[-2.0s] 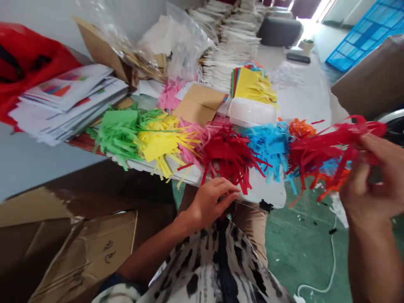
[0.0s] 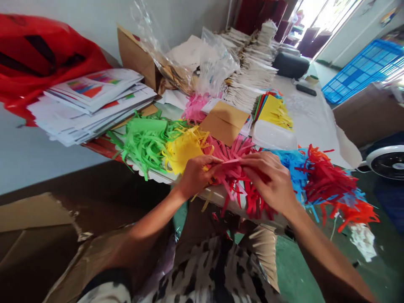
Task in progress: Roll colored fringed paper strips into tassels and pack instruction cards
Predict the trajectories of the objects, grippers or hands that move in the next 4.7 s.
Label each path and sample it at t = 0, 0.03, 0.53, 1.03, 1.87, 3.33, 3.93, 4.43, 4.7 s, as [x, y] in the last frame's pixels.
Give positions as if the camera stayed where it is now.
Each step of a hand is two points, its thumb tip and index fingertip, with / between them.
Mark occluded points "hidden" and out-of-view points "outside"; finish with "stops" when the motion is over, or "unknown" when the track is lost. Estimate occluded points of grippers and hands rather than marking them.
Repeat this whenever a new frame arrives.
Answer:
pink fringed paper sheet: [229, 167] [229, 167] [228, 167] [223, 163] [234, 148] hidden [321, 226] outside [335, 263]
left hand: [221, 165]/[224, 163] [222, 165]/[224, 163] [222, 169]/[223, 161] [218, 165]/[213, 156] [210, 159]/[211, 150] [223, 142]/[224, 137] [334, 239]/[309, 209] outside/[352, 285] [319, 246]/[300, 226]
right hand: [249, 170]/[240, 165] [249, 182]/[240, 177] [232, 178]/[230, 175] unknown

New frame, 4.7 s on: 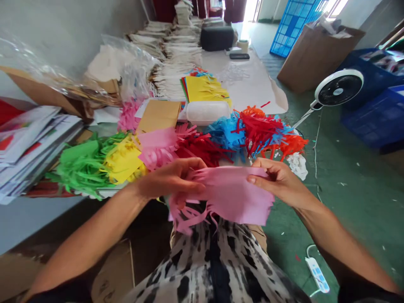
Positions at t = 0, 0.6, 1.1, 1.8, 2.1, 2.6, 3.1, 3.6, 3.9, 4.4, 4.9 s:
pink fringed paper sheet: [229, 195] [231, 176] [231, 177] [232, 175] [232, 174] [232, 171] [233, 172] [239, 170] stops
left hand: [207, 189]/[206, 180] [228, 192]/[237, 181] [219, 184]/[221, 186] [218, 173]/[214, 174] [219, 169]/[213, 174] [218, 166]/[213, 168] [225, 169]/[229, 161] [239, 189]/[241, 176] [230, 187]/[235, 177] [224, 180]/[231, 174] [233, 176]/[232, 175]
right hand: [246, 179]/[256, 181] [237, 183]/[238, 163] [246, 191]/[242, 183] [247, 174]/[250, 178] [247, 171]/[251, 176] [244, 169]/[251, 176] [244, 169]/[251, 175] [272, 174]/[263, 160] [244, 185]/[238, 174] [246, 184]/[239, 176] [248, 176]/[246, 175]

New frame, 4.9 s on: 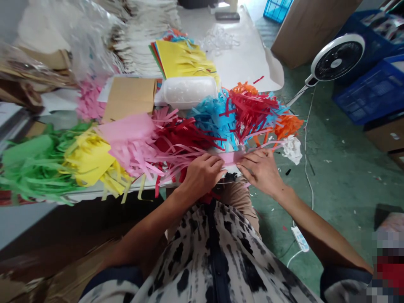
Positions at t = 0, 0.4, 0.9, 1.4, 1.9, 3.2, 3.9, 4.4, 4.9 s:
left hand: [224, 167]/[222, 166] [218, 166]/[215, 170] [209, 161]/[206, 166] [219, 165]/[225, 160] [221, 171]/[230, 165] [212, 160]/[209, 162] [211, 159]/[207, 162] [222, 164]/[227, 161] [223, 164]/[223, 164]
right hand: [239, 166]/[237, 164] [238, 166]/[238, 164] [237, 157]/[245, 162] [239, 161]/[234, 158] [251, 171]/[242, 164] [245, 161]/[244, 161] [245, 159]/[249, 163] [244, 164]/[235, 160] [240, 163]/[240, 162]

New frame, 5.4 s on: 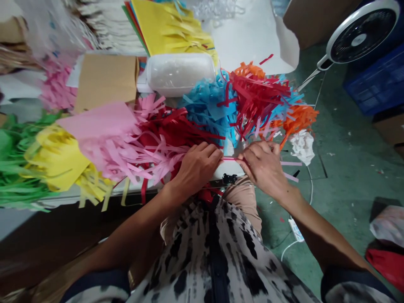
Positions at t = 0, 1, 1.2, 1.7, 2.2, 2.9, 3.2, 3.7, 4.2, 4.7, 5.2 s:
pink fringed paper sheet: [229, 158] [225, 158] [226, 157] [229, 170] [215, 186] [176, 201] [180, 204] [142, 196] [135, 205] [139, 223] [145, 220]
left hand: [222, 160]/[218, 159] [214, 163]/[218, 159] [217, 162]/[216, 162] [226, 174]/[225, 178] [226, 194]/[221, 191] [183, 177]/[185, 178] [185, 194]/[184, 190] [145, 184]/[155, 184] [146, 200]/[152, 197] [151, 216]/[154, 215] [154, 214]/[157, 215]
right hand: [237, 159]/[241, 158] [240, 162]/[233, 160] [236, 158]/[233, 160] [241, 170]/[233, 171] [223, 172]/[219, 175] [167, 115]/[167, 122] [171, 72]/[174, 71] [163, 70]/[166, 73] [143, 197]/[142, 197] [152, 210]/[153, 209] [161, 209]/[159, 207]

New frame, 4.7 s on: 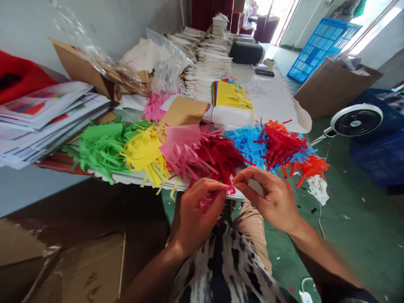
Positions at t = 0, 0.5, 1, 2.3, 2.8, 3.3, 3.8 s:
pink fringed paper sheet: [221, 193] [222, 194] [222, 197] [220, 194] [224, 194] [232, 192] [246, 191]
left hand: [226, 192]/[229, 191] [228, 191]/[229, 192] [230, 194]/[232, 195] [226, 190]/[225, 189] [233, 192]/[231, 192] [239, 194]/[233, 190] [247, 194]/[241, 210]
right hand: [235, 185]/[233, 185] [236, 187]/[233, 187] [237, 191]/[235, 190] [233, 184]/[235, 185] [233, 194]/[234, 190] [237, 194]/[235, 189] [255, 181]/[255, 187]

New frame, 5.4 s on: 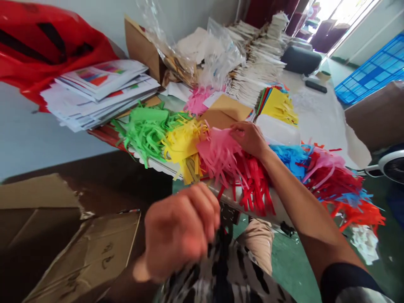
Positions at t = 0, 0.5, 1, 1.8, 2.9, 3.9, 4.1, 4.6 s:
pink fringed paper sheet: [220, 146] [261, 144] outside [312, 226] [296, 220] [290, 216] [304, 225] [297, 220]
right hand: [231, 133]/[229, 130] [276, 129]/[272, 129] unknown

